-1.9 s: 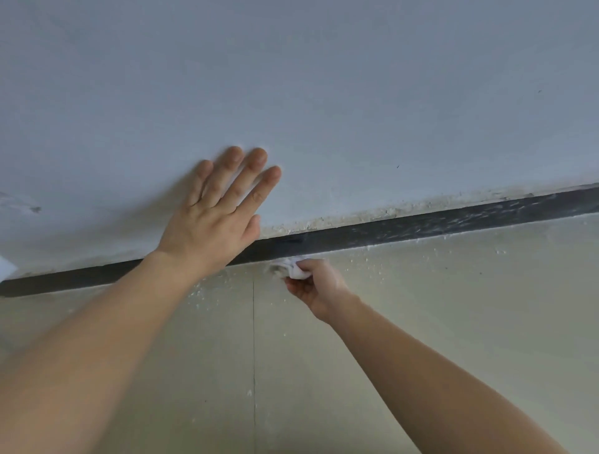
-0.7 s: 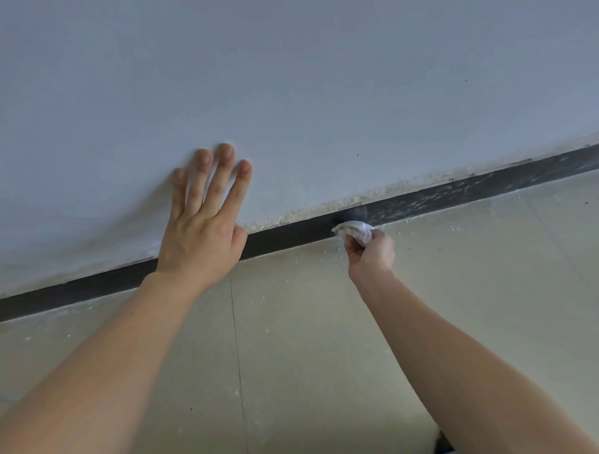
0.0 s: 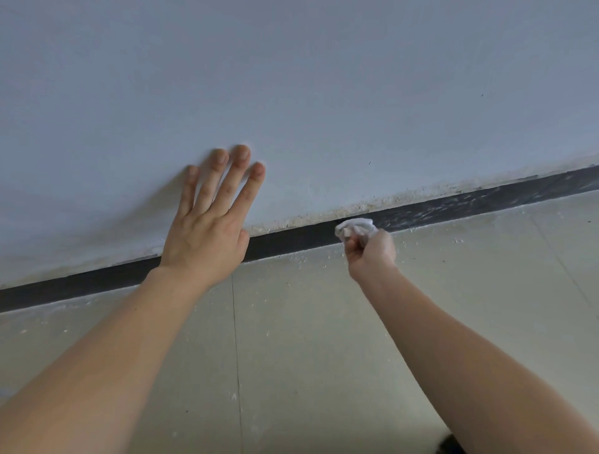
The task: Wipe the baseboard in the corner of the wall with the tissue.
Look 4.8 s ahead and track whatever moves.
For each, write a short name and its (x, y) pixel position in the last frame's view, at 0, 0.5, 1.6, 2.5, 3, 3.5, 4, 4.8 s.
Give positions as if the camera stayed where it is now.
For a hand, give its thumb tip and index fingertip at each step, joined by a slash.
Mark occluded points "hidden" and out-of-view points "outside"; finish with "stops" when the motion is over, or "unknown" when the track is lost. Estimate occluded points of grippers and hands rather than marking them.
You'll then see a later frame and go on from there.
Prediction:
crumpled white tissue: (357, 229) (323, 230) (384, 235) (339, 234) (438, 254) (481, 214) (405, 230) (423, 216)
left hand: (225, 217)/(249, 157) (233, 217)/(258, 159) (279, 182)/(325, 125) (286, 178)/(332, 125) (441, 136)/(533, 70) (447, 121)/(515, 75) (437, 124)/(501, 78) (438, 125)/(506, 78)
right hand: (361, 245)/(347, 228) (332, 244)/(316, 231) (397, 241)/(381, 240) (356, 242)/(343, 237) (449, 256)/(438, 251) (487, 221)/(487, 213) (420, 227)/(410, 224) (424, 226)/(415, 217)

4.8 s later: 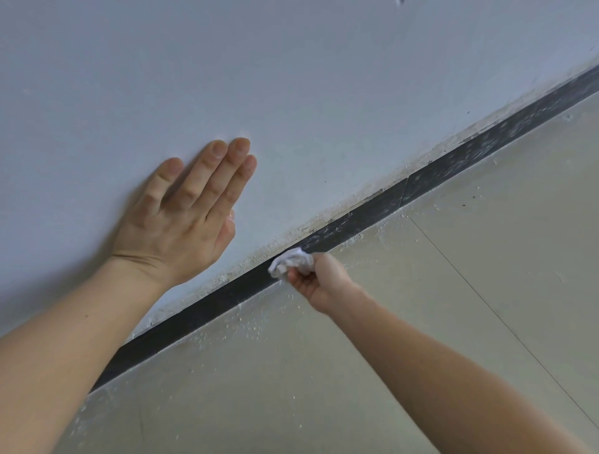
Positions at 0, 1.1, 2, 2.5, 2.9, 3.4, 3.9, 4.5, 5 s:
crumpled white tissue: (291, 262) (370, 221) (279, 295) (335, 250) (264, 293) (273, 303) (268, 268) (283, 260) (280, 299)
left hand: (222, 200)/(245, 147) (222, 197)/(245, 146) (261, 190)/(292, 132) (258, 183)/(295, 130) (260, 187)/(298, 132) (217, 217)/(248, 161) (193, 224)/(226, 174) (186, 225)/(224, 173) (194, 214)/(228, 147)
right hand: (296, 272)/(283, 267) (383, 239)/(365, 227) (287, 292)/(279, 291) (340, 259)/(326, 251) (272, 298)/(266, 291) (285, 304)/(273, 297) (273, 275)/(256, 265) (297, 265)/(280, 258) (292, 297)/(284, 298)

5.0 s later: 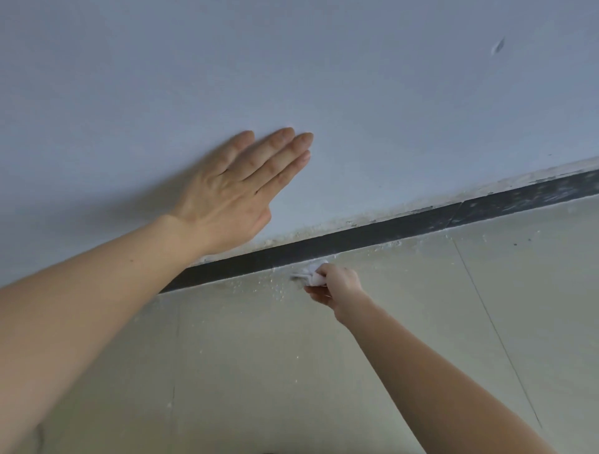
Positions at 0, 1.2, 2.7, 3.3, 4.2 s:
crumpled white tissue: (310, 274) (283, 260) (416, 238) (399, 248) (451, 216)
left hand: (265, 187)/(307, 142) (237, 199)/(273, 169) (420, 155)/(481, 108) stops
right hand: (320, 277)/(313, 275) (292, 269)/(283, 259) (427, 239)/(420, 234) (405, 250)/(397, 246) (459, 227)/(450, 214)

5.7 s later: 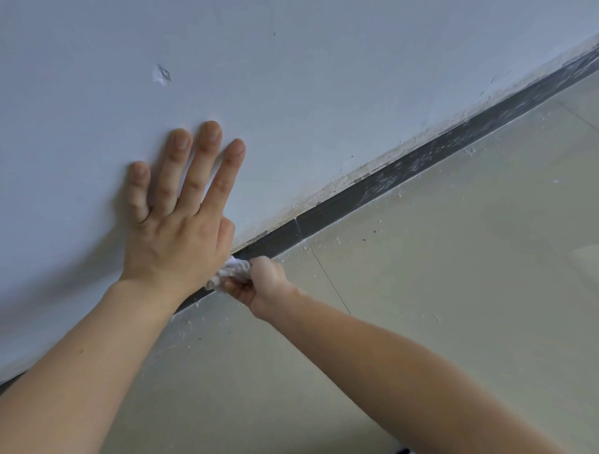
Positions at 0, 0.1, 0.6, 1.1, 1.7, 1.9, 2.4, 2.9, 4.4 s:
crumpled white tissue: (229, 271) (262, 249) (295, 263) (345, 207) (353, 211) (401, 183) (331, 212) (453, 149) (394, 176)
left hand: (205, 197)/(233, 133) (206, 197)/(235, 132) (270, 212)/(299, 145) (334, 140)/(377, 84) (322, 138)/(364, 86) (322, 140)/(364, 87) (322, 140)/(366, 86) (319, 141)/(362, 89) (330, 137)/(360, 105)
right hand: (243, 278)/(224, 272) (273, 262)/(258, 251) (308, 266)/(296, 264) (361, 204)/(356, 200) (368, 219)/(352, 214) (406, 194)/(402, 186) (348, 212)/(338, 210) (458, 165)/(445, 150) (401, 189)/(386, 178)

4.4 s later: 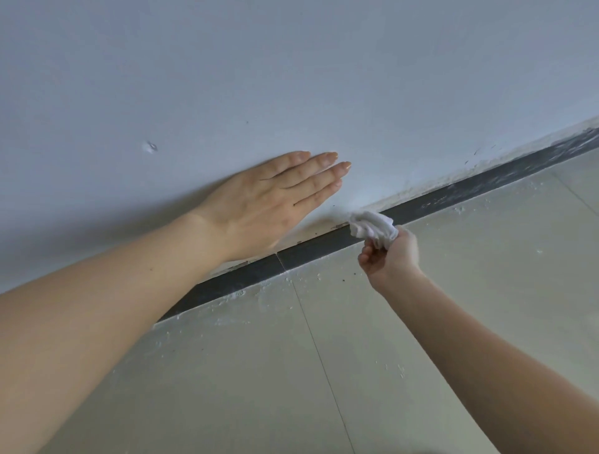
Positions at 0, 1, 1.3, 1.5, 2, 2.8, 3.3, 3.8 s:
crumpled white tissue: (373, 227) (428, 237) (404, 226) (444, 200) (415, 218) (430, 214) (478, 203) (542, 163)
left hand: (299, 197)/(335, 169) (376, 178)/(423, 139) (384, 174)/(424, 134) (384, 177)/(424, 136) (379, 201)/(427, 140) (424, 153)/(503, 101) (431, 149)/(496, 101) (445, 143)/(508, 97)
right hand: (379, 240)/(365, 229) (433, 234)/(430, 230) (408, 229)/(398, 223) (449, 210)/(435, 200) (426, 219)/(413, 216) (441, 209)/(431, 208) (480, 200)/(477, 200) (544, 177)/(530, 166)

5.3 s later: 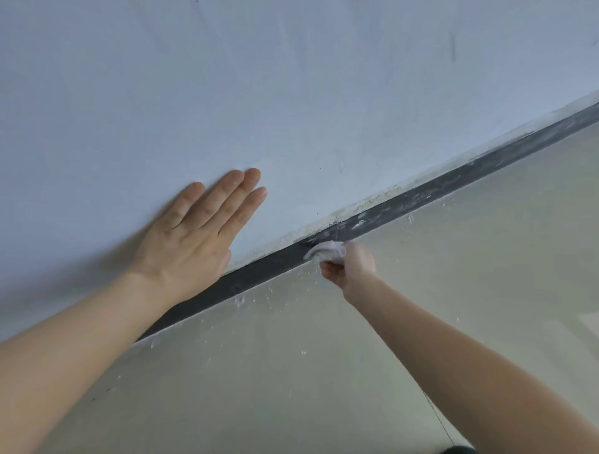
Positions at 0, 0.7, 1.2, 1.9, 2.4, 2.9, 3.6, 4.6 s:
crumpled white tissue: (326, 253) (325, 250) (353, 226) (364, 224) (311, 258) (370, 250) (440, 206) (361, 217)
left hand: (218, 222)/(260, 179) (217, 224)/(262, 184) (224, 217)/(270, 181) (228, 223)/(279, 180) (270, 217)/(317, 165) (336, 190)/(376, 136) (333, 173)/(371, 122) (333, 172)/(373, 121)
right hand: (333, 258)/(323, 251) (327, 261)/(312, 250) (363, 239)/(350, 226) (378, 232)/(362, 226) (327, 257)/(318, 255) (380, 256)/(369, 254) (455, 209)/(444, 208) (377, 223)/(357, 219)

